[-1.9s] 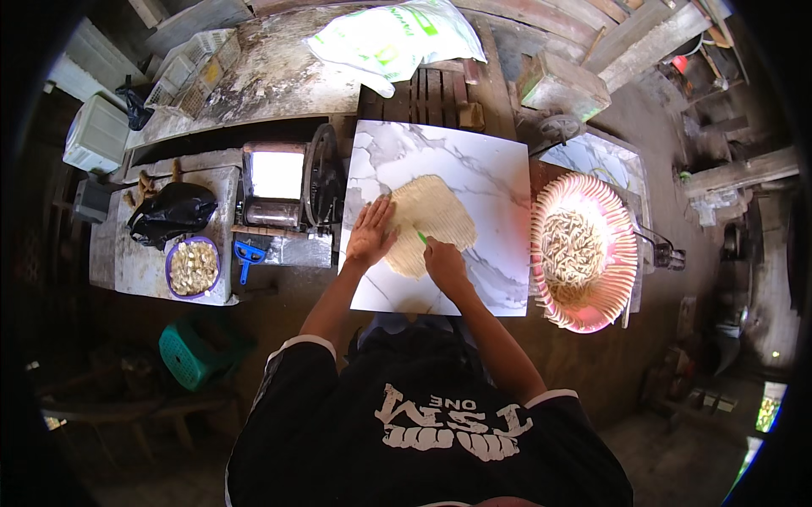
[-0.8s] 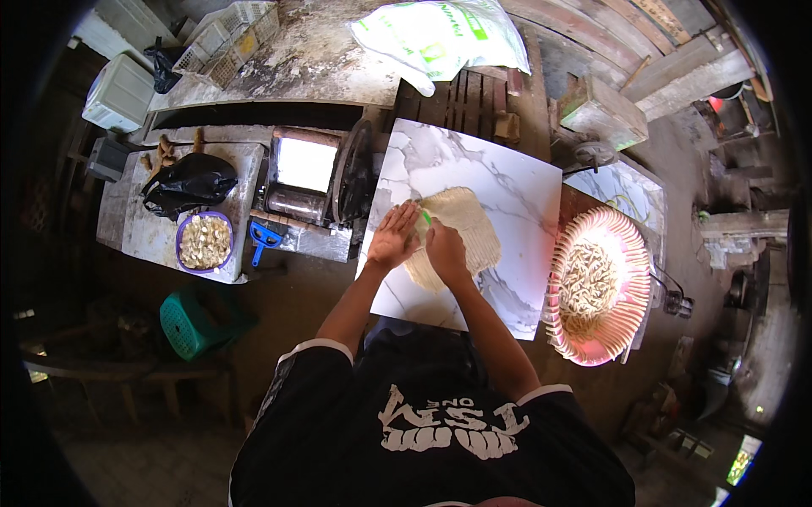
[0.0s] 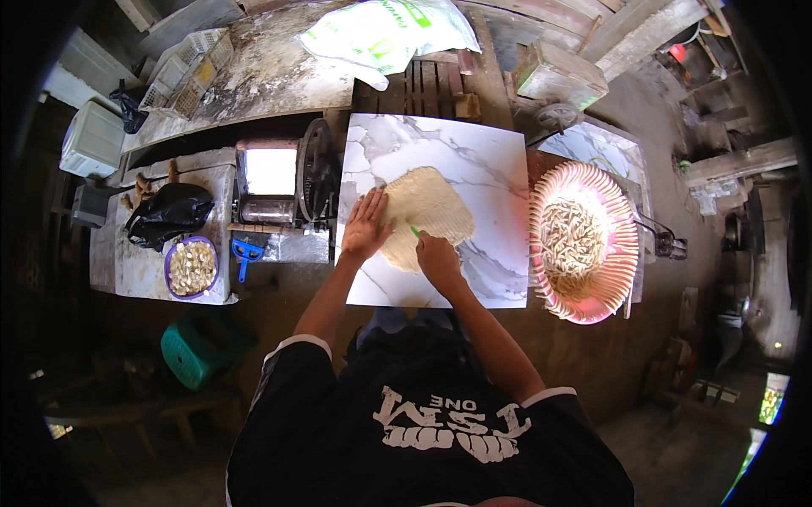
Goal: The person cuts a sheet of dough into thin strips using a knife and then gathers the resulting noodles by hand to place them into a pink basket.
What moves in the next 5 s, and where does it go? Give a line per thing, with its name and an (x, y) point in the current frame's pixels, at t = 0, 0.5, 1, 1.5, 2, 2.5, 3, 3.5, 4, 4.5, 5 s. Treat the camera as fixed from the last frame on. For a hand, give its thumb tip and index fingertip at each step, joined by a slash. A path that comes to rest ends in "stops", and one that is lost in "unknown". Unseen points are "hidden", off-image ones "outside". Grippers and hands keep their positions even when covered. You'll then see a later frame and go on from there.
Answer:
green-handled knife: (416, 233) (405, 213) (405, 211) (411, 224) (415, 233) (402, 212) (403, 211) (396, 203) (392, 207) (399, 214) (409, 229)
right hand: (420, 245)/(424, 247) (410, 230)/(412, 221) (409, 226)/(411, 219) (416, 237)/(419, 238) (422, 247)/(425, 250) (407, 228)/(410, 217) (411, 227)/(412, 219) (402, 221)/(404, 211) (397, 222)/(401, 212) (402, 229)/(407, 227) (415, 243)/(418, 243)

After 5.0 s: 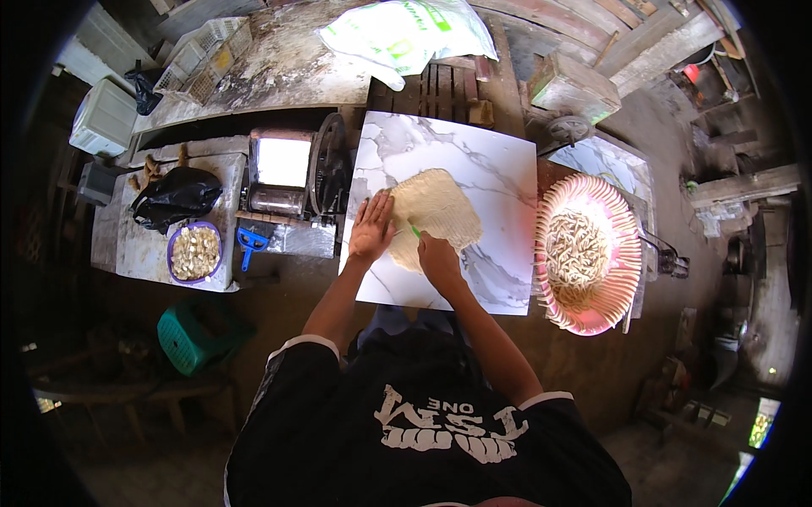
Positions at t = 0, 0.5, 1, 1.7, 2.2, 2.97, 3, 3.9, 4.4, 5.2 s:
green-handled knife: (416, 232) (423, 229) (406, 214) (415, 230) (424, 234) (407, 214) (407, 214) (421, 236) (401, 214) (413, 232)
right hand: (421, 246)/(424, 246) (428, 244)/(429, 242) (410, 229)/(413, 220) (420, 244)/(423, 244) (428, 247)/(430, 248) (411, 229)/(413, 221) (411, 229)/(413, 221) (427, 250)/(428, 253) (405, 231)/(407, 222) (418, 248)/(421, 249)

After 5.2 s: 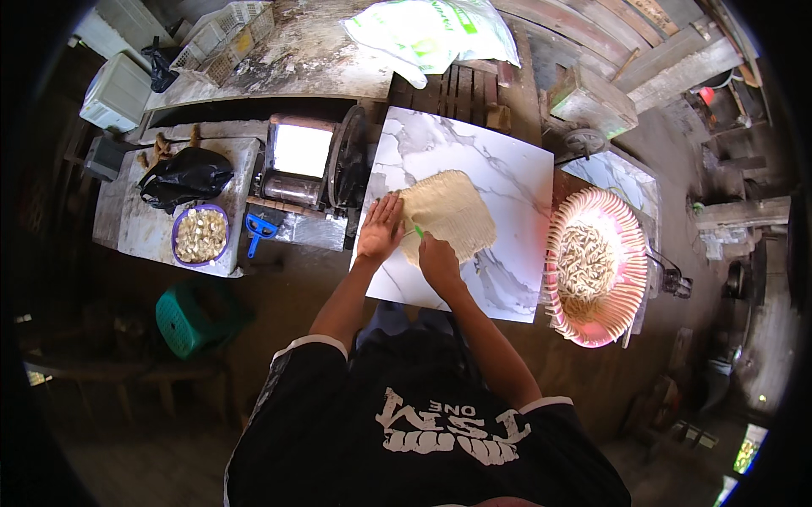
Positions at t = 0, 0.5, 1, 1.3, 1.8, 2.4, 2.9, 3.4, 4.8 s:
green-handled knife: (419, 231) (424, 225) (410, 210) (414, 222) (426, 243) (409, 211) (409, 215) stops
right hand: (423, 247)/(426, 248) (429, 242)/(430, 239) (412, 228)/(417, 221) (417, 238)/(422, 236) (430, 254)/(433, 259) (411, 227)/(414, 221) (412, 231)/(417, 229) stops

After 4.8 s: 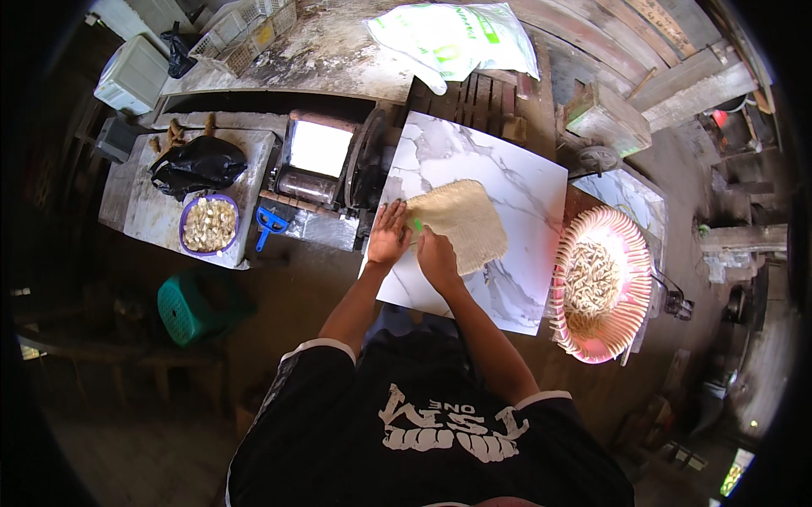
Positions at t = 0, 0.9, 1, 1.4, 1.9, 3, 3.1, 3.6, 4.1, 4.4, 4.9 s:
green-handled knife: (417, 226) (417, 215) (419, 215) (426, 234) (424, 230) (429, 241) (424, 230) (422, 229) (429, 249) (417, 226) (422, 239)
right hand: (420, 241)/(424, 240) (422, 230)/(423, 223) (423, 232)/(424, 226) (430, 247)/(432, 247) (429, 248)/(430, 241) (431, 259)/(433, 254) (427, 246)/(429, 238) (425, 247)/(429, 240) (434, 266)/(436, 261) (420, 243)/(423, 234) (425, 254)/(427, 253)

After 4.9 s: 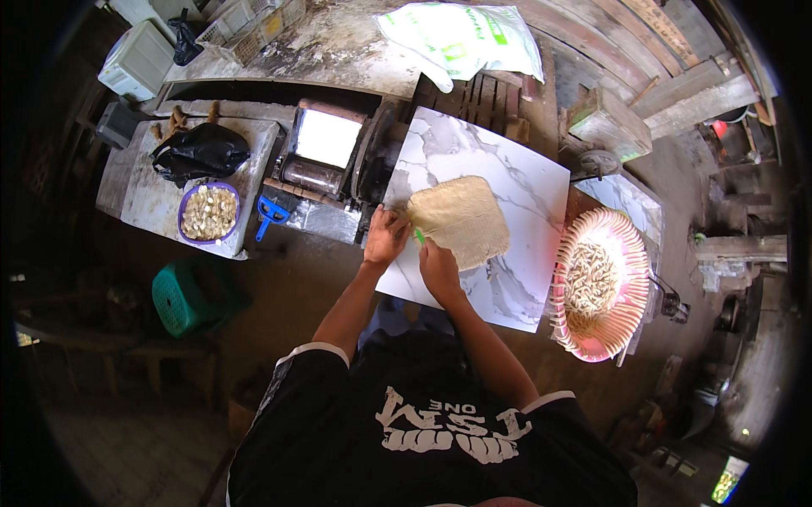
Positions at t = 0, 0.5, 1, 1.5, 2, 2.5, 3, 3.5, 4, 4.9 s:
green-handled knife: (420, 236) (437, 237) (473, 226) (468, 225) (456, 234) (480, 227) (505, 266) (506, 264) (505, 276) (505, 276)
small bunch of dough strips: hidden hidden (401, 217) (358, 212) (346, 218) (365, 215) (380, 240) (410, 228) (410, 234) (381, 242)
left hand: (408, 231)/(406, 226) (401, 227)/(396, 214) (399, 221)/(393, 219) (369, 219)/(364, 213) (354, 223)/(350, 220) (370, 219)/(359, 216) (385, 254)/(384, 239) (416, 239)/(413, 230) (415, 239)/(410, 237) (386, 237)/(382, 236)
right hand: (422, 252)/(425, 251) (434, 249)/(433, 245) (456, 227)/(457, 218) (432, 227)/(432, 221) (411, 239)/(412, 229) (443, 233)/(446, 223) (485, 285)/(505, 270) (477, 271)/(495, 252) (448, 259)/(455, 238) (422, 251)/(420, 246)

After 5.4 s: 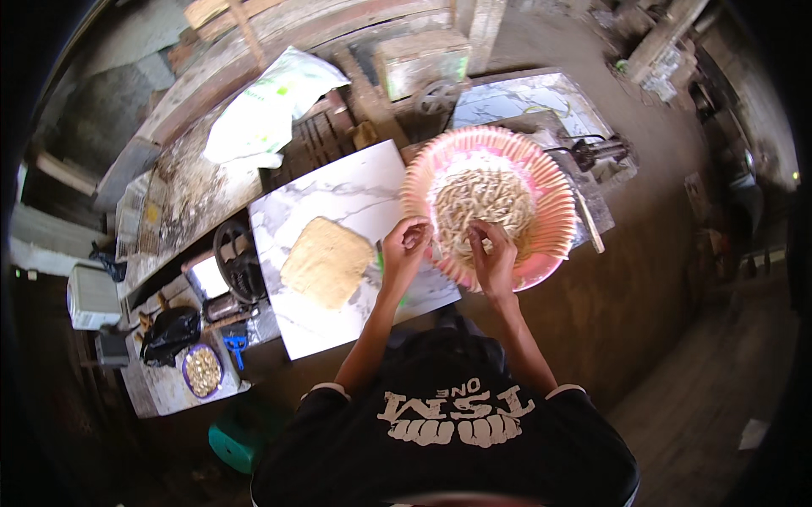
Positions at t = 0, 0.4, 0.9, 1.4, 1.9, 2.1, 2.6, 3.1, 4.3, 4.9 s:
small bunch of dough strips: (420, 237) (448, 238) hidden hidden hidden hidden hidden hidden hidden hidden
small bunch of dough strips: hidden hidden hidden (362, 235) (383, 246) (384, 245) (406, 240) (426, 242) hidden hidden
left hand: (430, 233)/(428, 224) (449, 231)/(442, 219) (439, 227)/(427, 218) (365, 264)/(359, 259) (376, 269)/(370, 263) (374, 266)/(367, 259) (403, 251)/(395, 237) (420, 248)/(416, 238) (372, 263)/(365, 258) (368, 273)/(361, 268)
right hand: (472, 239)/(474, 231) (455, 248)/(456, 236) (489, 225)/(492, 212) (380, 239)/(375, 226) (403, 245)/(398, 240) (406, 242)/(402, 239) (418, 242)/(414, 235) (440, 241)/(439, 226) (389, 248)/(383, 236) (393, 241)/(389, 237)

